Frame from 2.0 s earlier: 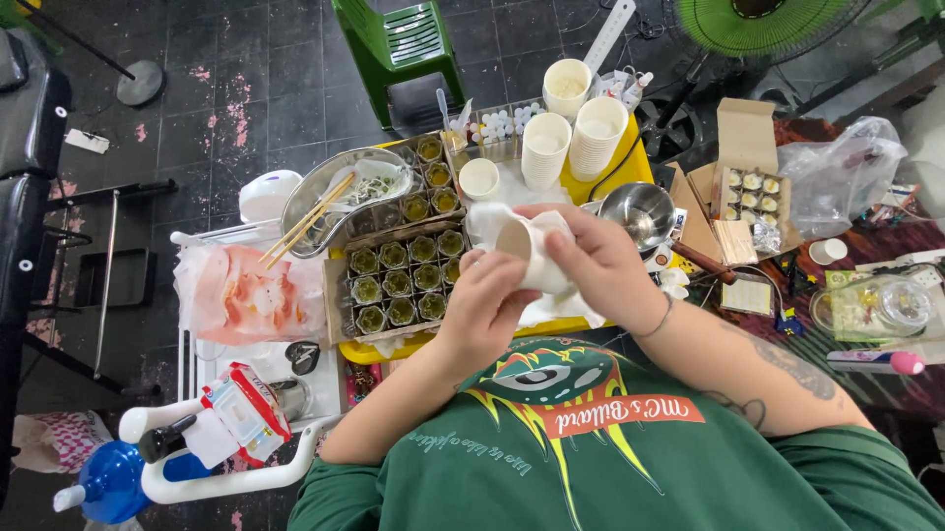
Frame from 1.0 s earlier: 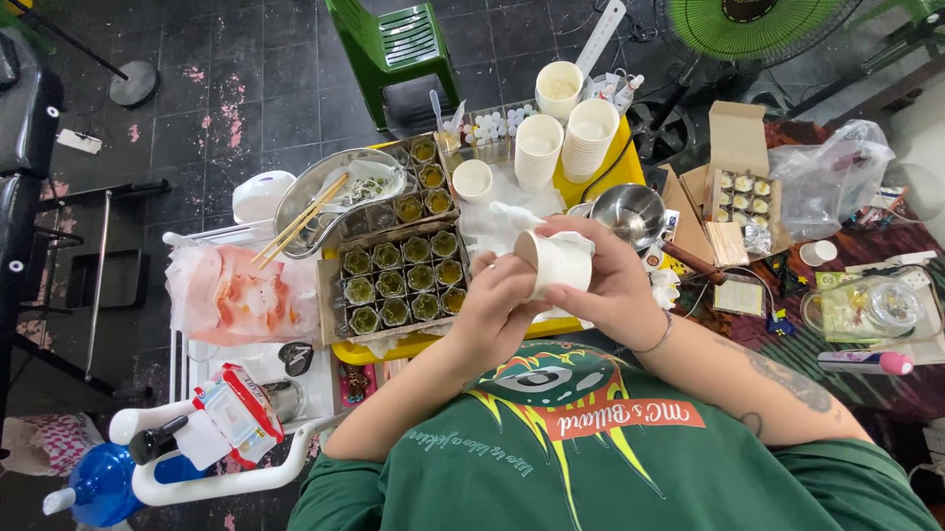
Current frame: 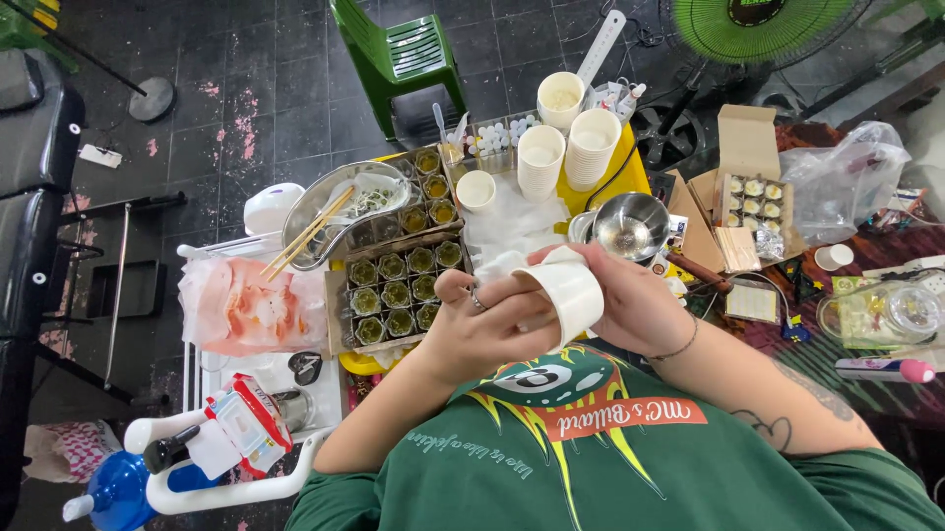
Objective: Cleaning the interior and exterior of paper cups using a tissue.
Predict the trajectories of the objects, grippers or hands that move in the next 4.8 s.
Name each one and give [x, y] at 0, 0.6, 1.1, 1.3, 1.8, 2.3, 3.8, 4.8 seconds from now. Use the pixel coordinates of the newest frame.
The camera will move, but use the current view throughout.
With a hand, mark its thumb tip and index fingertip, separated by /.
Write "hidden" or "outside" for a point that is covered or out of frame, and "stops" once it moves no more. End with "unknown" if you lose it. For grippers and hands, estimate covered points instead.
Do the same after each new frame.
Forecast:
white tissue: [561, 258] [586, 268] [624, 286] [626, 255] [584, 262] [643, 255] [621, 207] [549, 263]
white paper cup: [564, 299] [553, 269] [564, 263] [576, 277] [520, 211] [478, 177] [463, 189] [463, 189]
white paper cup: [540, 148] [540, 148] [540, 148] [540, 148] [540, 148] [540, 148] [578, 260] [544, 302]
left hand: [542, 324]/[552, 334] [549, 293]/[565, 261] [549, 295]/[553, 289] [550, 311]/[564, 305] [522, 243]/[524, 222] [501, 200]/[488, 188] [591, 292]/[573, 276] [570, 354]/[545, 317]
right hand: [590, 245]/[533, 258] [600, 313]/[588, 278] [645, 288]/[636, 239] [652, 278]/[655, 217] [623, 290]/[633, 240] [673, 284]/[683, 235] [658, 233]/[654, 187] [552, 265]/[522, 276]

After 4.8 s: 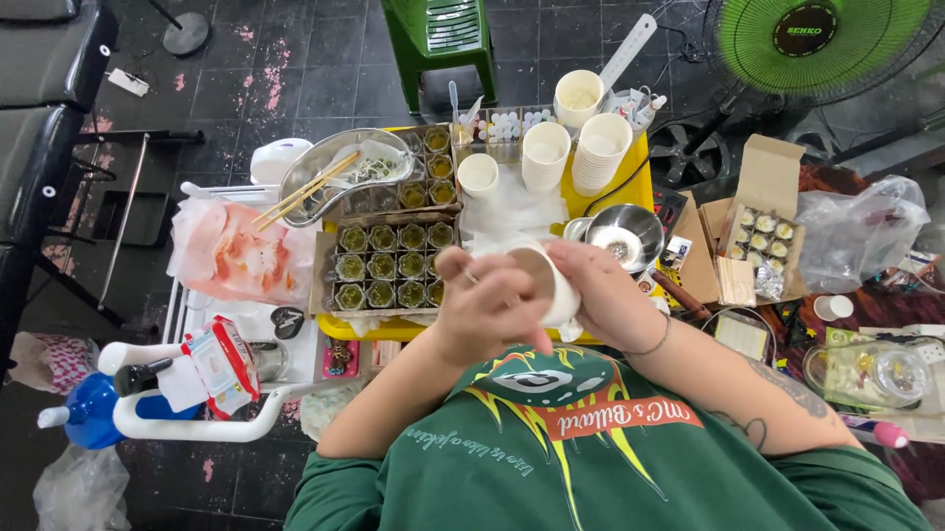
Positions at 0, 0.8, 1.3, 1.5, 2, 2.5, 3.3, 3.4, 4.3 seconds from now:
white tissue: [555, 251] [512, 260] [506, 238] [511, 228] [523, 280] [513, 238] [480, 248] [478, 262] [631, 287]
white paper cup: [543, 288] [504, 279] [498, 260] [525, 262] [495, 264] [479, 248] [445, 256] [446, 254] [461, 227]
left hand: [559, 341]/[541, 301] [458, 256]/[520, 242] [407, 245]/[530, 245] [424, 301]/[520, 243] [495, 358]/[488, 267] [426, 299]/[474, 229] [358, 256]/[442, 226] [363, 256]/[442, 224] [471, 245]/[455, 250]
right hand: [559, 253]/[526, 259] [537, 322]/[512, 303] [517, 300]/[496, 266] [511, 290]/[516, 229] [519, 272]/[487, 250] [500, 288]/[513, 239] [470, 293]/[466, 259] [474, 296]/[471, 268] [608, 278]/[607, 255]

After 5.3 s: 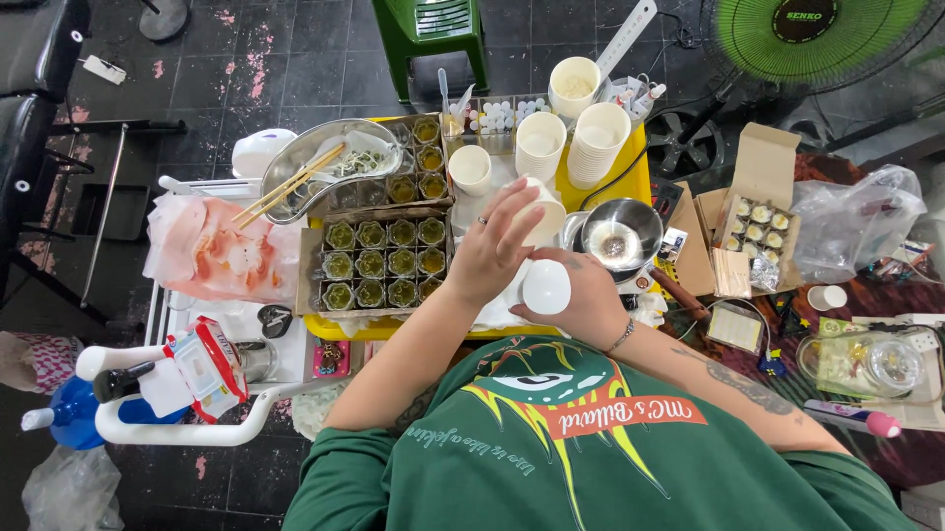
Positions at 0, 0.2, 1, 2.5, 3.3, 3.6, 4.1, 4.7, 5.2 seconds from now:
white tissue: hidden hidden [554, 268] [477, 318] [462, 308] [469, 310] [479, 313] [491, 317] hidden
white paper cup: [537, 218] [515, 210] [507, 313] [439, 306] [451, 268] [482, 313] [480, 292] [466, 281] [491, 338]
white spray bottle: [546, 288] [543, 288] hidden [572, 273] stops
left hand: [535, 248]/[542, 212] [522, 231]/[516, 194] [530, 357]/[519, 266] [429, 340]/[428, 282] [402, 260]/[444, 227] [451, 259]/[504, 303] [437, 272]/[481, 249] [484, 308]/[459, 256] [498, 288]/[518, 308]
right hand: [515, 312]/[528, 261] [521, 322]/[539, 243] [562, 312]/[549, 311] [496, 398]/[463, 305] [464, 317]/[454, 282] [508, 341]/[473, 333] [504, 332]/[486, 320] [487, 301]/[480, 283] [535, 350]/[497, 346]

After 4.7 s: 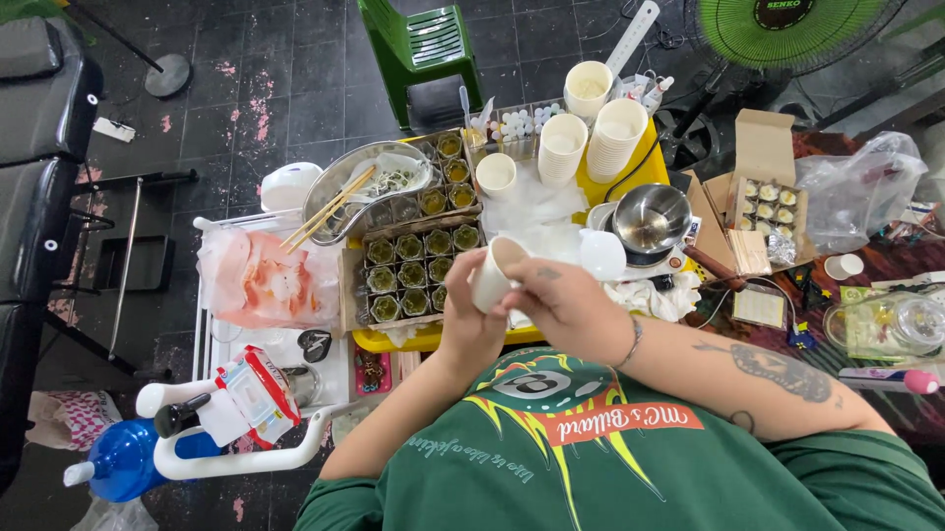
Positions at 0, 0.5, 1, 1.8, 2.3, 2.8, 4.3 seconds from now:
white tissue: [520, 314] hidden hidden [669, 298] [662, 298] [653, 310] [595, 215]
white paper cup: [499, 274] [528, 318] [579, 226] [523, 113] [519, 139] [529, 152] [529, 152]
white paper cup: [563, 136] [563, 136] [563, 136] [563, 136] [563, 136] [575, 134] [610, 228]
left hand: [513, 305]/[482, 257] [521, 287]/[543, 304] [544, 274]/[558, 247] [507, 171]/[479, 146] [506, 196]/[490, 180] [546, 171]/[564, 160] [579, 266]/[594, 231]
right hand: [513, 298]/[506, 281] [568, 341]/[530, 340] [587, 327]/[574, 301] [680, 310]/[678, 290] [674, 307]/[669, 289] [666, 317]/[660, 297] [599, 243]/[590, 210]

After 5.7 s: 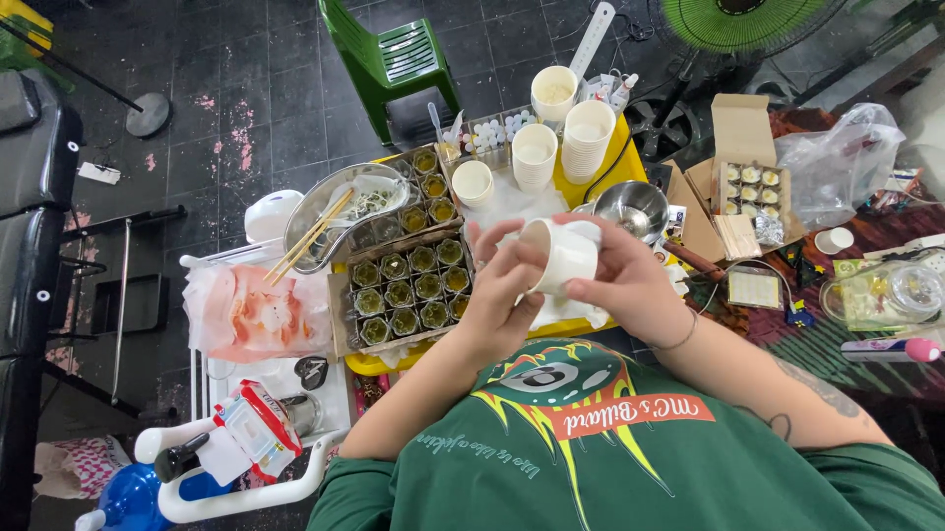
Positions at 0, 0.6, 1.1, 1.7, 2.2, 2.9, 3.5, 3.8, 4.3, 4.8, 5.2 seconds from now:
white tissue: [582, 233] [542, 256] [563, 225] [568, 229] [581, 227] [564, 316] hidden hidden hidden [448, 316] [460, 315]
white paper cup: [560, 257] [528, 264] [552, 260] [557, 254] [540, 271] [519, 290] [484, 293] [441, 310] [419, 301] [397, 302] [397, 291]
left hand: [550, 294]/[546, 283] [520, 266]/[539, 240] [556, 299]/[544, 296] [546, 284]/[548, 272] [532, 304]/[521, 307] [545, 328]/[487, 233] [501, 308]/[487, 263] [484, 333]/[438, 295] [382, 273]/[425, 262] [414, 317]/[390, 280] [369, 285]/[399, 258]
right hand: [576, 286]/[554, 229] [563, 298]/[522, 293] [581, 251]/[524, 228] [581, 297]/[555, 226] [599, 212]/[577, 203] [578, 308]/[535, 308] [546, 329]/[504, 315] [503, 363]/[449, 316] [467, 336]/[425, 324] [435, 345]/[406, 316] [441, 338]/[419, 326]

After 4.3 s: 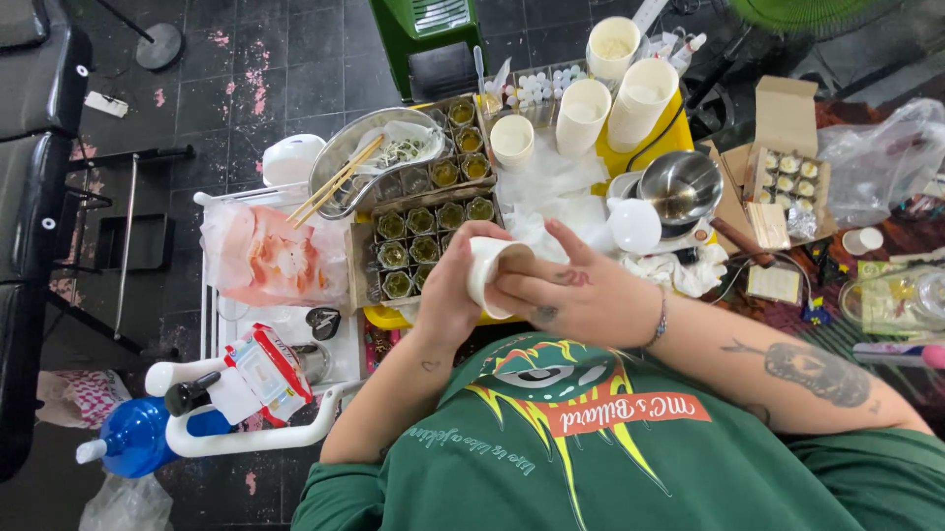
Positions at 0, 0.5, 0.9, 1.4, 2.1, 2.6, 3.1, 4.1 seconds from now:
white tissue: hidden [523, 294] [535, 293] [548, 292] hidden hidden [641, 231] [654, 236]
white paper cup: [498, 276] [480, 275] [481, 263] [510, 254] [560, 268] [547, 285] [499, 182] [514, 124]
left hand: [454, 242]/[495, 234] [485, 292]/[464, 250] [443, 254]/[471, 228] [508, 267]/[500, 224] [519, 245]/[576, 247] [514, 286]/[556, 253] [486, 206]/[485, 168] [590, 183]/[590, 162]
right hand: [535, 316]/[496, 300] [507, 323]/[477, 290] [508, 316]/[489, 302] [530, 315]/[507, 280] [580, 321]/[547, 313] [588, 332]/[558, 326] [672, 239]/[667, 229] [673, 229]/[671, 204]

